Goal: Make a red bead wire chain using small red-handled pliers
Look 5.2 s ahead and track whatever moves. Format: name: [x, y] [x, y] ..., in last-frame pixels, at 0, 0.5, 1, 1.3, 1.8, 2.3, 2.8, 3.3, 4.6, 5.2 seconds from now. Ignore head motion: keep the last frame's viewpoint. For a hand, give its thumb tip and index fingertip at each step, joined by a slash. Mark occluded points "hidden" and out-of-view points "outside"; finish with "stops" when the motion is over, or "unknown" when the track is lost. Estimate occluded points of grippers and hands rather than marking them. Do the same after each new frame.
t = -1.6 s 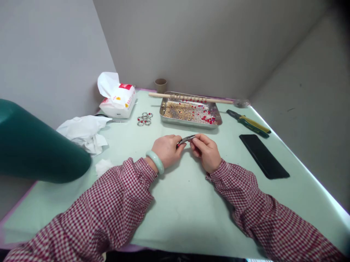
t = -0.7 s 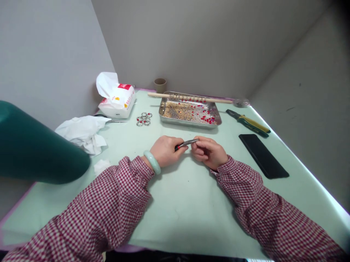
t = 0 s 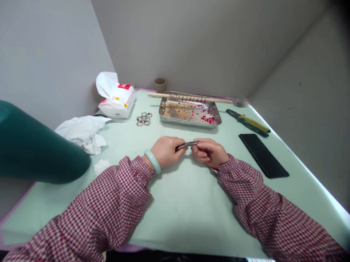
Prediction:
small silver wire piece: [198, 143] [195, 136] stops
right hand: [196, 145]/[197, 151] [193, 140]/[189, 144] [194, 139]/[189, 145] [194, 140]/[189, 146] [194, 140]/[190, 146] [193, 139]/[190, 145] [194, 141]/[190, 147] [193, 141]/[189, 146] stops

